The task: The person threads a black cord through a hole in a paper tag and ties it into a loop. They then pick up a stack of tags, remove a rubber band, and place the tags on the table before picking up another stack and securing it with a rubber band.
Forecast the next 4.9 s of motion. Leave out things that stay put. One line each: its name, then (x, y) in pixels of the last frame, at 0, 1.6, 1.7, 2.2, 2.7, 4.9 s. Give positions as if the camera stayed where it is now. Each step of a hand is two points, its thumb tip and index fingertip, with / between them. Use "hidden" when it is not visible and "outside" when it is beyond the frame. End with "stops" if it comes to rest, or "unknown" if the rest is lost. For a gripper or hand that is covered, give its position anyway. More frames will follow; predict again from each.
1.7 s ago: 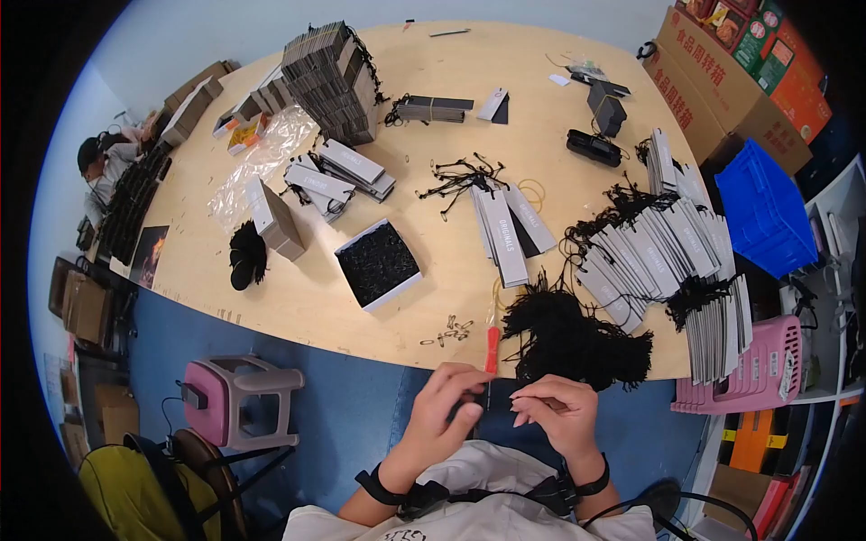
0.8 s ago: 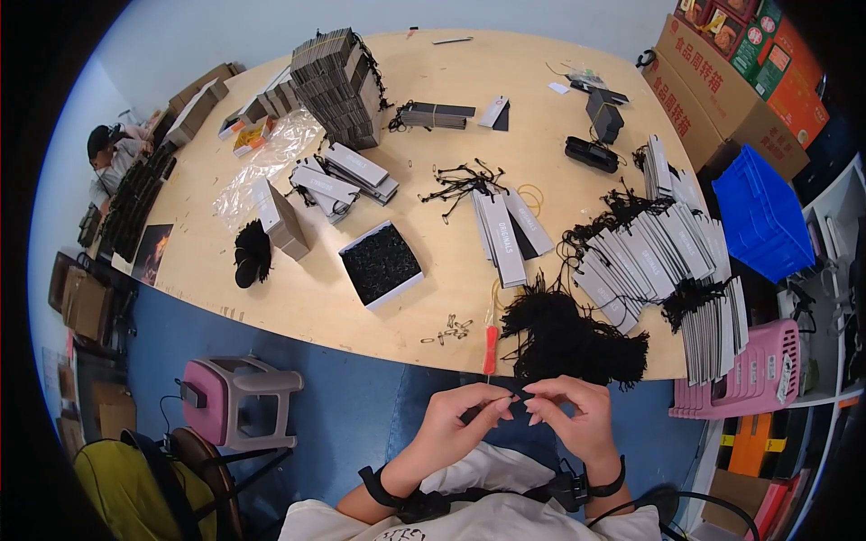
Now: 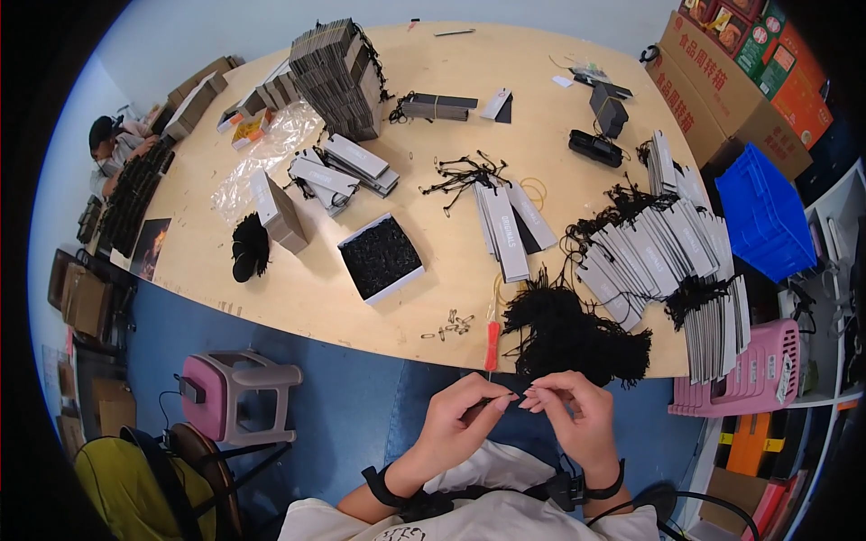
small black cord fastener: (520, 398) (506, 397) (504, 398) (503, 393) (505, 386) (522, 394)
left hand: (502, 403)/(509, 397) (497, 393)/(506, 391) (496, 393)/(505, 392) (491, 389)/(503, 392) (493, 384)/(502, 380) (514, 398)/(514, 393)
right hand: (534, 395)/(534, 386) (515, 401)/(521, 373) (509, 407)/(515, 381) (505, 403)/(501, 389) (516, 396)/(518, 391) (526, 397)/(531, 389)

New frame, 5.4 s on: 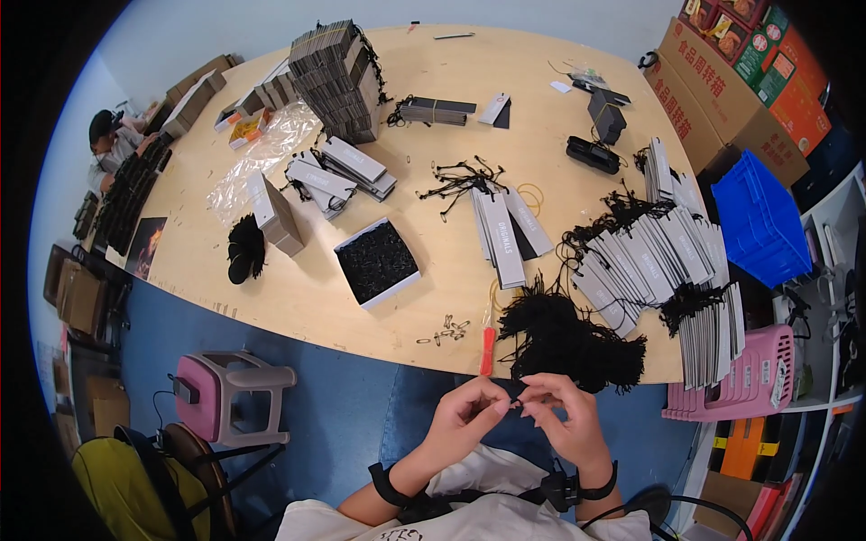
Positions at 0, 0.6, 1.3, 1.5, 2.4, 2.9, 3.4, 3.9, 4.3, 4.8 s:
left hand: (503, 405)/(505, 407) (507, 410)/(508, 406) (505, 409)/(506, 405) (501, 408)/(502, 406) (500, 415)/(501, 409) (500, 412)/(502, 408) (500, 410)/(503, 406) (491, 390)/(492, 397) (497, 397)/(501, 392) (497, 402)/(495, 399)
right hand: (523, 405)/(525, 383) (523, 408)/(523, 396) (523, 401)/(525, 398) (526, 402)/(526, 397) (516, 415)/(523, 406) (521, 412)/(526, 408) (521, 413)/(525, 407) (521, 401)/(522, 395) (522, 401)/(519, 396) (509, 400)/(510, 398)

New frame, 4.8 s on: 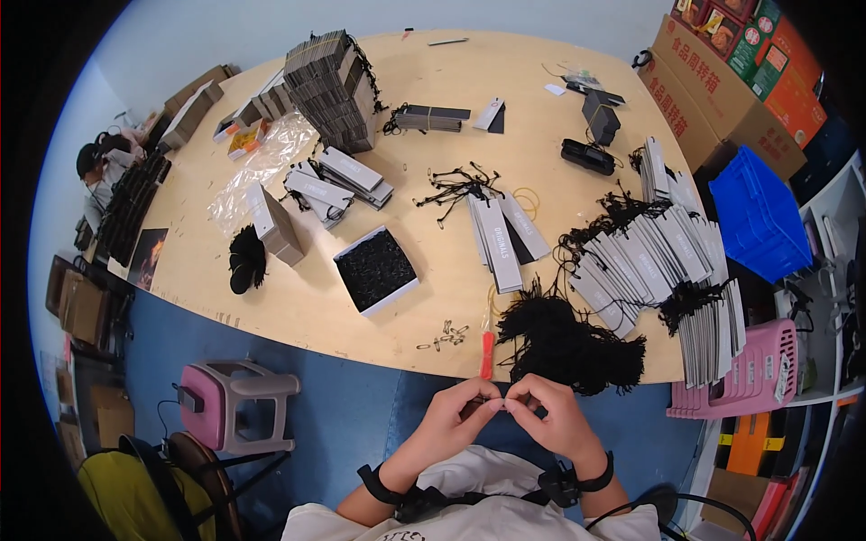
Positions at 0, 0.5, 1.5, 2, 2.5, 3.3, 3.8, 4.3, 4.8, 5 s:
small black cord fastener: (503, 402) (500, 396) (501, 386) (501, 393) (501, 388) (512, 408) (511, 422) (510, 419) stops
left hand: (497, 405)/(495, 403) (494, 399)/(499, 402) (492, 392)/(490, 384) (496, 396)/(501, 396) (499, 396)/(501, 394) (503, 410)/(503, 411) (499, 429)/(502, 420) (500, 425)/(501, 421) (505, 416)/(509, 414) (506, 414)/(510, 415)
right hand: (509, 403)/(510, 401) (509, 403)/(508, 396) (511, 393)/(513, 391) (507, 399)/(511, 394) (515, 401)/(512, 388) (519, 415)/(522, 410) (519, 429)/(525, 425) (518, 425)/(520, 418) (520, 418)/(523, 411) (510, 423)/(514, 406)

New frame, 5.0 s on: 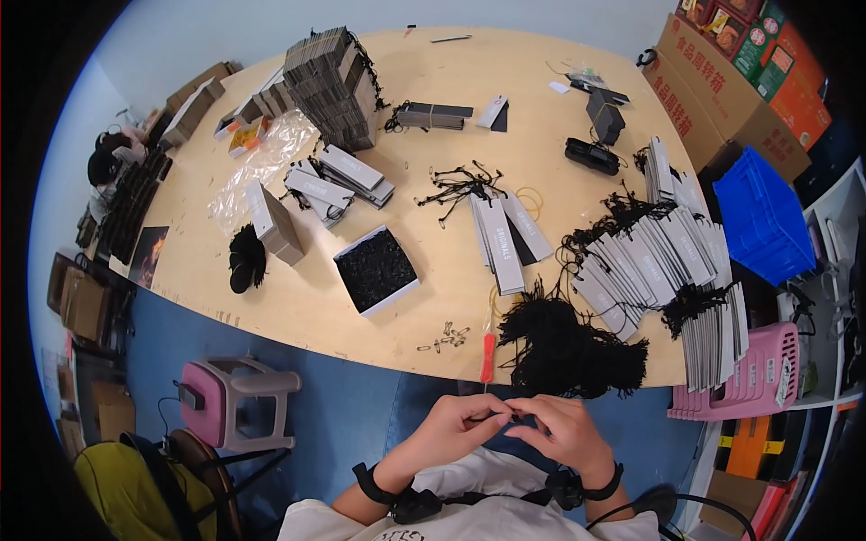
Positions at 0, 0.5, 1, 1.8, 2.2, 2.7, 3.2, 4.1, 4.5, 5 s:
small black cord fastener: (514, 417) (513, 424) (520, 429) (524, 425) (521, 424) (518, 434) hidden hidden hidden hidden
white tag with black cord: (528, 229) (528, 229) (528, 229) (528, 229) (528, 229) (528, 229) (528, 229) (528, 229) (523, 219) (515, 214)
left hand: (506, 417)/(510, 418) (500, 423)/(503, 422) (503, 433)/(515, 429) (515, 429)/(520, 425) (506, 426)/(512, 424) (507, 435)/(505, 432) (464, 426)/(467, 425) (339, 339)/(341, 336) (337, 337)/(336, 332) (336, 335)/(336, 331)
right hand: (511, 426)/(515, 409) (515, 428)/(523, 423) (525, 434)/(530, 428) (534, 424)/(534, 420) (526, 427)/(528, 416) (523, 437)/(528, 432) (543, 427)/(549, 425) (581, 296)/(583, 278) (532, 247)/(547, 222) (533, 240)/(539, 227)

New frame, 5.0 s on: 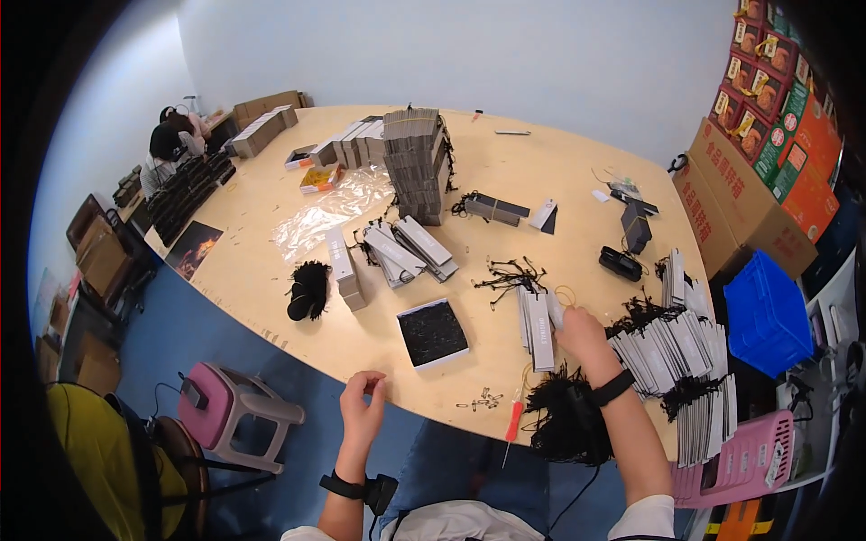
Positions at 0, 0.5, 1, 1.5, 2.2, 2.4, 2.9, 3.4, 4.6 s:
stack of light grey tags: (346, 270) (346, 270) (346, 270) (342, 259) (334, 314) (382, 378) (509, 441) (508, 461) (485, 490)
yellow rubber band: hidden hidden hidden hidden (340, 315) (382, 385) (511, 446) (503, 462) (515, 475)
left hand: (382, 381)/(382, 377) (345, 370)/(341, 355) (354, 319)/(344, 276) (346, 279)/(331, 274) (341, 346)/(315, 325) (367, 412)/(347, 374) (494, 492)/(478, 445) (451, 448)/(496, 454) (455, 525)/(492, 481)
right hand: (563, 332)/(569, 321) (574, 329)/(582, 317) (600, 369)/(602, 356) (600, 436)/(604, 425) (587, 454)/(588, 442) (560, 462)/(569, 441) (514, 462)/(526, 459) (510, 469)/(519, 466) (543, 474)/(522, 455)

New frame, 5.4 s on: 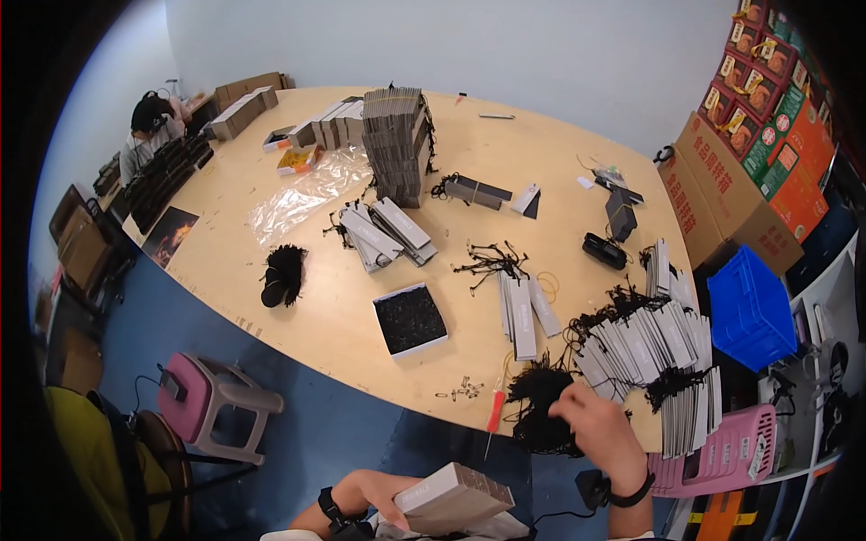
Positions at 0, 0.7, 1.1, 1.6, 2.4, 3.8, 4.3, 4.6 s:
stack of light grey tags: (453, 500) (289, 334) (318, 320) (324, 314) (316, 320) stops
stack of black tags: (621, 215) (621, 215) (620, 205) (622, 214) (596, 248) (459, 443) (402, 406) (419, 415)
yellow rubber band: (620, 211) (620, 211) (618, 204) (620, 211) (596, 249) (455, 468) (515, 426) (543, 403)
left hand: (399, 530)/(457, 502) (315, 358)/(280, 318) (325, 363)/(303, 307) (347, 345)/(318, 309) (343, 366)/(321, 331) (427, 411)/(464, 394) (351, 376)/(401, 357) (367, 383)/(416, 366)
right hand: (570, 418)/(558, 413) (572, 299)/(565, 270) (617, 236)/(626, 216) (625, 232)/(634, 210) (625, 281)/(627, 242) (468, 480)/(481, 462) (479, 471)/(496, 472) (554, 384)/(558, 377)

